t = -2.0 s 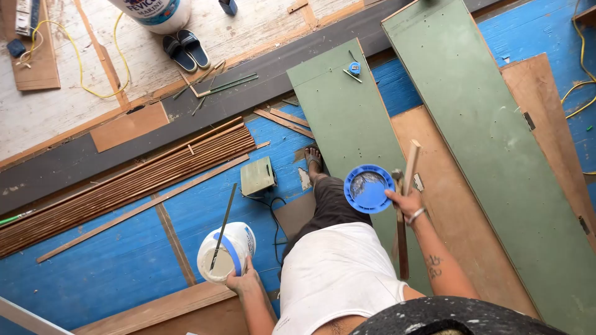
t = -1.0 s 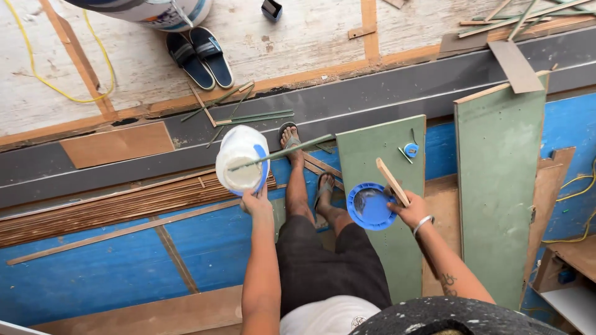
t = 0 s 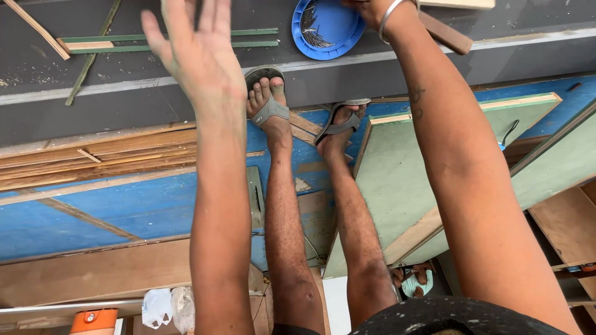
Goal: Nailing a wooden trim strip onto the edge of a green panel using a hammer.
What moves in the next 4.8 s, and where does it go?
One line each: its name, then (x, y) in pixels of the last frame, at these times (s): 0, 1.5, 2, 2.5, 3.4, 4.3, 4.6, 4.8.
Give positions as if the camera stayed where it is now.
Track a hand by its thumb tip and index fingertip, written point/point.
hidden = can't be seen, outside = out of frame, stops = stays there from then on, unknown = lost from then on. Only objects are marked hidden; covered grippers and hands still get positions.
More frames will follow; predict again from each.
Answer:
thin green glue stick: hidden hidden outside outside (292, 29) (530, 159) (535, 166) (534, 189)
left hand: (174, 5)/outside (383, 196)/(386, 187) (371, 192)/(375, 183) (375, 193)/(381, 185) (383, 199)/(388, 193) (373, 199)/(378, 194) stops

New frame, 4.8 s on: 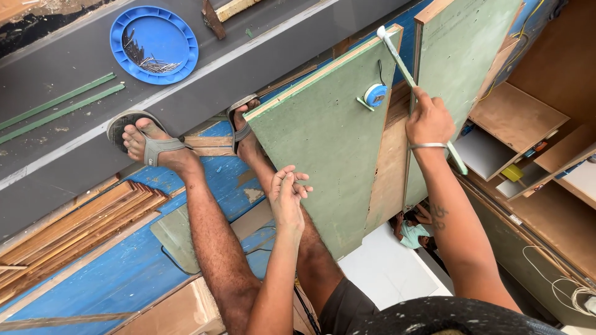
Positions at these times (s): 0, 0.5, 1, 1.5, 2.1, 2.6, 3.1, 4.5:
thin green glue stick: (422, 100) (445, 98) (456, 80) (395, 86) (396, 120) (374, 108) (344, 133) (360, 133)
right hand: (420, 105)/(415, 89) (429, 94)/(427, 85) (441, 70)/(438, 62) (378, 80)/(373, 69) (391, 119)/(383, 103) (359, 101)/(353, 91) (350, 143)/(339, 123) (349, 133)/(341, 117)

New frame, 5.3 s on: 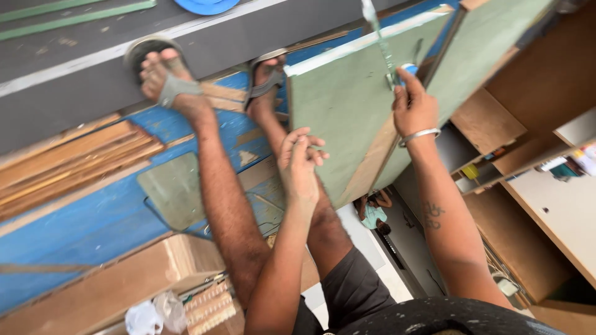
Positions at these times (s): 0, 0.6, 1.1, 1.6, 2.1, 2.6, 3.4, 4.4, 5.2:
thin green glue stick: (394, 79) (476, 79) (512, 79) (508, 66) (508, 53) (509, 67) (446, 62) (336, 143) (361, 131)
left hand: (303, 139)/(308, 131) (306, 137)/(310, 129) (302, 136)/(307, 128) (303, 136)/(308, 129) (301, 136)/(306, 128) (303, 135)/(308, 127) (305, 134)/(310, 126) (284, 137)/(288, 128) (274, 138)/(277, 130)
right hand: (398, 89)/(397, 71) (471, 73)/(469, 53) (496, 68)/(483, 53) (499, 60)/(485, 43) (496, 50)/(475, 27) (503, 69)/(492, 53) (439, 54)/(427, 37) (332, 143)/(323, 114) (354, 128)/(342, 105)

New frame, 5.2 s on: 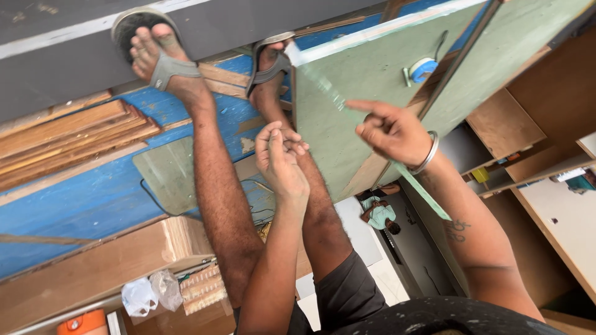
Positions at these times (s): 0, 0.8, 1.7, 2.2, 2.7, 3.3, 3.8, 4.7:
thin green glue stick: (370, 132) (482, 89) (444, 69) outside hidden hidden hidden hidden
left hand: (276, 133)/(280, 125) (299, 126)/(305, 119) (301, 127)/(308, 118) (303, 125)/(309, 118) (296, 130)/(302, 123) (263, 131)/(268, 120) (270, 126)/(276, 115) (267, 123)/(271, 110)
right hand: (362, 128)/(351, 102) (465, 80)/(470, 55) (434, 53)/(437, 33) (322, 7)/outside unknown

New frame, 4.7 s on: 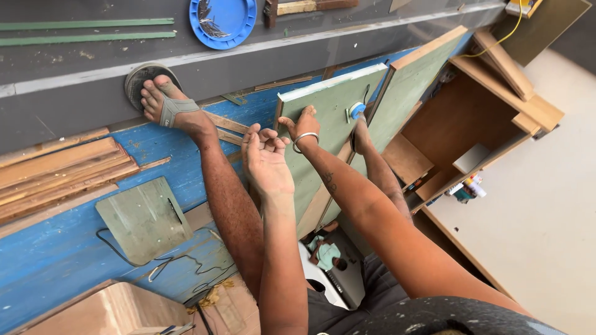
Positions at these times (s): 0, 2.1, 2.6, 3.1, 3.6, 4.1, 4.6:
pale wooden trim strip: hidden hidden outside (323, 24) (346, 50) (341, 40) (339, 55)
left hand: (252, 137)/(256, 126) (286, 132)/(270, 128) (290, 129)/(281, 123) (282, 117)/(266, 109) (274, 75)/(261, 61) (258, 62)/(245, 38) (264, 83)/(256, 77)
right hand: (278, 118)/(313, 106) outside outside (359, 43)/(352, 20) (365, 57)/(356, 46) (353, 41)/(351, 32) (352, 61)/(348, 49)

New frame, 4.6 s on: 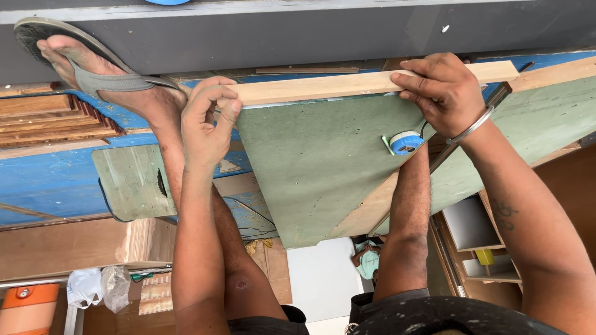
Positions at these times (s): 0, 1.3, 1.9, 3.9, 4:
pale wooden trim strip: (371, 84) (365, 83) (362, 83) (369, 74) (368, 72)
left hand: (241, 102)/(233, 92) (243, 107)/(210, 78) (244, 105)/(212, 75) unknown
right hand: (400, 93)/(395, 76) (397, 93)/(390, 77) (393, 92)/(387, 78) (388, 85)/(381, 72) (388, 83)/(380, 70)

